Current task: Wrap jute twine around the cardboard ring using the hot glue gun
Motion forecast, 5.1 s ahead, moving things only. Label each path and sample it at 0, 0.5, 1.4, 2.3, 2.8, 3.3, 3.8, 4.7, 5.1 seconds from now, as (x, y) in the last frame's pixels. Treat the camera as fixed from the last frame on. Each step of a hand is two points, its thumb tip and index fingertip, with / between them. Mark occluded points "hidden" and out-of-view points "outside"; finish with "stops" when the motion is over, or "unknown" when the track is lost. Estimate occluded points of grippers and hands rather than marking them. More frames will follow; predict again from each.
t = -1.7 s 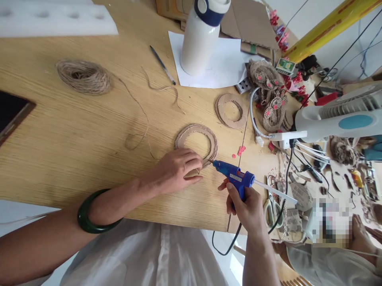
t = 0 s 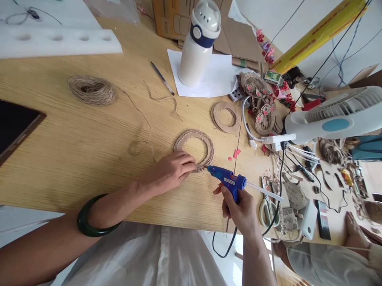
blue hot glue gun: (229, 180) (232, 182) (227, 189) (225, 188) (232, 185) (228, 185) (232, 184) (230, 185) (229, 187)
twine-wrapped cardboard ring: (193, 150) (191, 151) (186, 160) (187, 159) stops
left hand: (192, 168)/(197, 170) (194, 171)/(197, 172) (199, 177)/(198, 178) (197, 180)/(197, 182) stops
right hand: (222, 184)/(218, 191) (224, 187)/(220, 194) (218, 196)/(219, 203) (219, 193)/(221, 199) (221, 194)/(224, 201) (219, 190)/(219, 197) (222, 190)/(222, 197) (222, 190)/(223, 201) (222, 193)/(224, 205)

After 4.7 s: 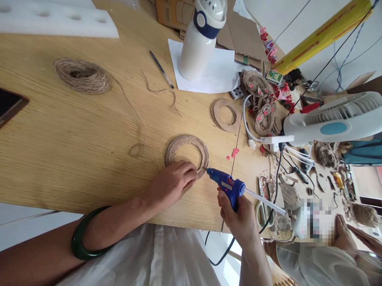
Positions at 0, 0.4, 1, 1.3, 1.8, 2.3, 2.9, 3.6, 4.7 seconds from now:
blue hot glue gun: (228, 184) (227, 187) (229, 191) (227, 190) (222, 192) (224, 192) (237, 178) (247, 175) (252, 200)
left hand: (197, 178)/(197, 182) (197, 179)/(197, 181) (198, 180)/(201, 175) (200, 179)/(199, 177) (194, 177)/(206, 165) (196, 178)/(207, 165) (184, 179)/(194, 161) (176, 187)/(184, 169) (177, 192)/(179, 171)
right hand: (220, 189)/(220, 201) (220, 193)/(221, 204) (220, 198)/(219, 205) (219, 196)/(217, 204) (216, 199)/(214, 200) (214, 199)/(216, 205) (237, 188)/(226, 190) (242, 182)/(233, 182) (245, 202)/(238, 200)

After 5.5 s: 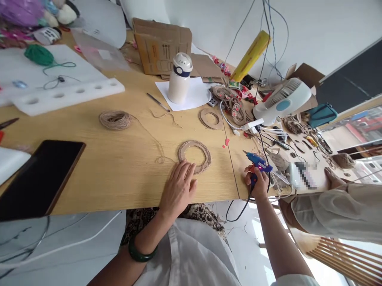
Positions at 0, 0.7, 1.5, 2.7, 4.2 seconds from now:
blue hot glue gun: (258, 163) (258, 163) (259, 163) (253, 166) (228, 174)
left hand: (195, 179)/(197, 164) (194, 184)/(199, 174) (196, 188)/(204, 180) (201, 187)/(203, 170) (209, 172)/(207, 170)
right hand: (255, 167)/(250, 168) (252, 165)/(249, 168) (254, 168)/(249, 170) (248, 170)/(244, 171) (228, 178)/(229, 185)

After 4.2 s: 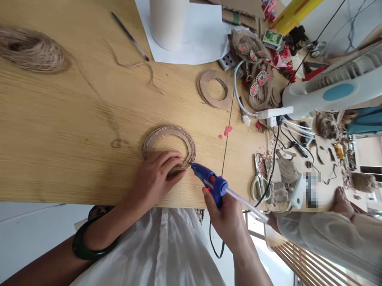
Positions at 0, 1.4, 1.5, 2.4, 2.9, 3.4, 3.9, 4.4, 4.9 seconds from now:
blue hot glue gun: (211, 181) (219, 180) (219, 180) (220, 179) (219, 179) (221, 181) (216, 186) (214, 187) (211, 188)
left hand: (187, 170)/(185, 167) (184, 168)/(182, 169) (181, 169)/(178, 172) (167, 178)/(171, 168) (181, 169)/(185, 167) (173, 171)/(183, 169) (175, 171)/(184, 168) (181, 176)/(186, 164) (180, 177)/(187, 159)
right hand: (207, 189)/(209, 194) (211, 184)/(209, 200) (211, 184)/(209, 200) (211, 183)/(208, 196) (211, 184)/(209, 197) (212, 186)/(208, 198) (207, 192)/(208, 202) (203, 194)/(206, 205) (202, 196)/(208, 208)

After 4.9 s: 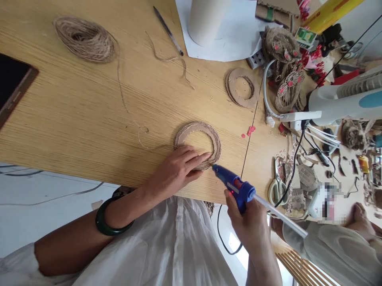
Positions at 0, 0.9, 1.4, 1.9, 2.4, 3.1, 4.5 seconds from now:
left hand: (203, 171)/(213, 154) (204, 170)/(208, 165) (204, 168)/(205, 167) stops

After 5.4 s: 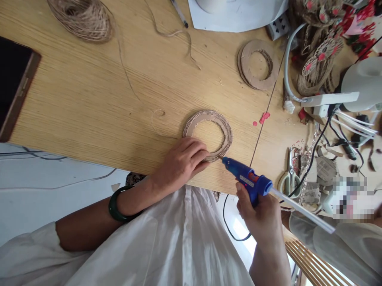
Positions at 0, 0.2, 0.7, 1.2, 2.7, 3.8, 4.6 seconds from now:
blue hot glue gun: (248, 178) (241, 181) (255, 183) (251, 182) (252, 183) (245, 186) (252, 182)
left hand: (211, 162)/(210, 157) (211, 162)/(210, 157) (212, 165)/(215, 155) (208, 162)/(211, 161) (217, 166)/(217, 159) (212, 166)/(213, 163) (212, 168)/(215, 164)
right hand: (236, 185)/(236, 193) (234, 186)/(235, 194) (242, 188)/(243, 202) (239, 187)/(241, 202) (241, 187)/(242, 203) (236, 190)/(238, 199) (239, 187)/(244, 205)

